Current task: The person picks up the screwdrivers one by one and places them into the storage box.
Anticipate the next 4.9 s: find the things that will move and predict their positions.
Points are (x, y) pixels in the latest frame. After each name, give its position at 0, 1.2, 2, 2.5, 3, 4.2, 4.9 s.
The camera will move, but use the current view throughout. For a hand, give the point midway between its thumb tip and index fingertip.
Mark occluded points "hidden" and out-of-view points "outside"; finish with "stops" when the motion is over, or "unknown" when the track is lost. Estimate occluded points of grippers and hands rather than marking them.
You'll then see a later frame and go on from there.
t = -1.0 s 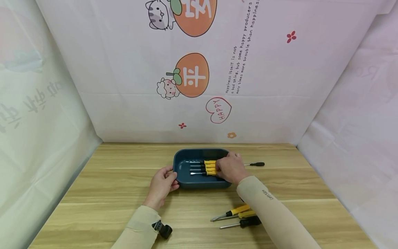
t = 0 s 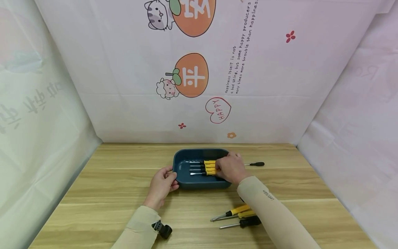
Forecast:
right hand: (220, 173) (223, 169) (229, 176) (232, 182) (235, 186) (243, 204) (244, 207)

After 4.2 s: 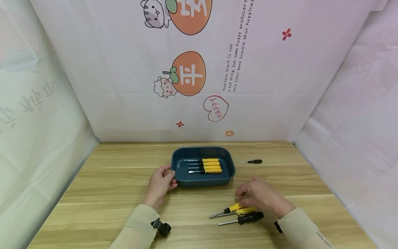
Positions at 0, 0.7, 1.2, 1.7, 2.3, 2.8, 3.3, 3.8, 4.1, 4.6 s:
yellow and black flathead screwdriver: (230, 210) (230, 209) (227, 205) (227, 204) (226, 203) (225, 201) (223, 197) (221, 189) (218, 183) (213, 176)
right hand: (241, 201) (242, 204) (240, 204) (240, 204) (239, 204) (238, 203) (237, 199) (236, 191) (233, 185) (228, 178)

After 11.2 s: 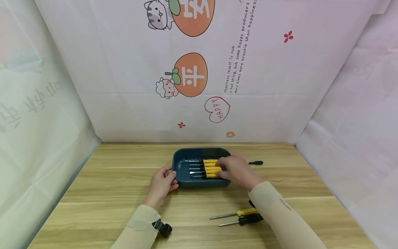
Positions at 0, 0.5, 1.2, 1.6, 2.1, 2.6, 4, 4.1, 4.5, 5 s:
right hand: (220, 171) (223, 174) (231, 182) (237, 186) (244, 194) (249, 205) stops

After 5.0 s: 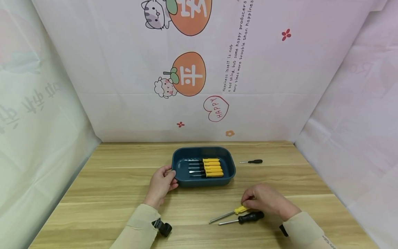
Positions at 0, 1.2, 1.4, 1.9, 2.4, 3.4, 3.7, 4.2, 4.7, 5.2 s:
yellow-handled long-shaft screwdriver: (232, 213) (231, 212) (231, 209) (230, 207) (230, 206) (227, 194) (223, 187) (215, 177) (211, 173) (207, 173)
right hand: (246, 205) (245, 208) (245, 207) (247, 208) (247, 208) (245, 195) (241, 189) (232, 179) (226, 174) (222, 173)

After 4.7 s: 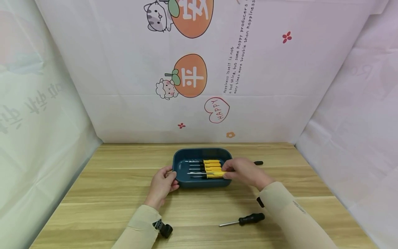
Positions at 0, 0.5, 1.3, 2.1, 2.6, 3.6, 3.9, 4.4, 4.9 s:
right hand: (227, 175) (223, 174) (219, 176) (220, 178) (221, 178) (220, 178) (219, 178) (217, 173) (221, 174)

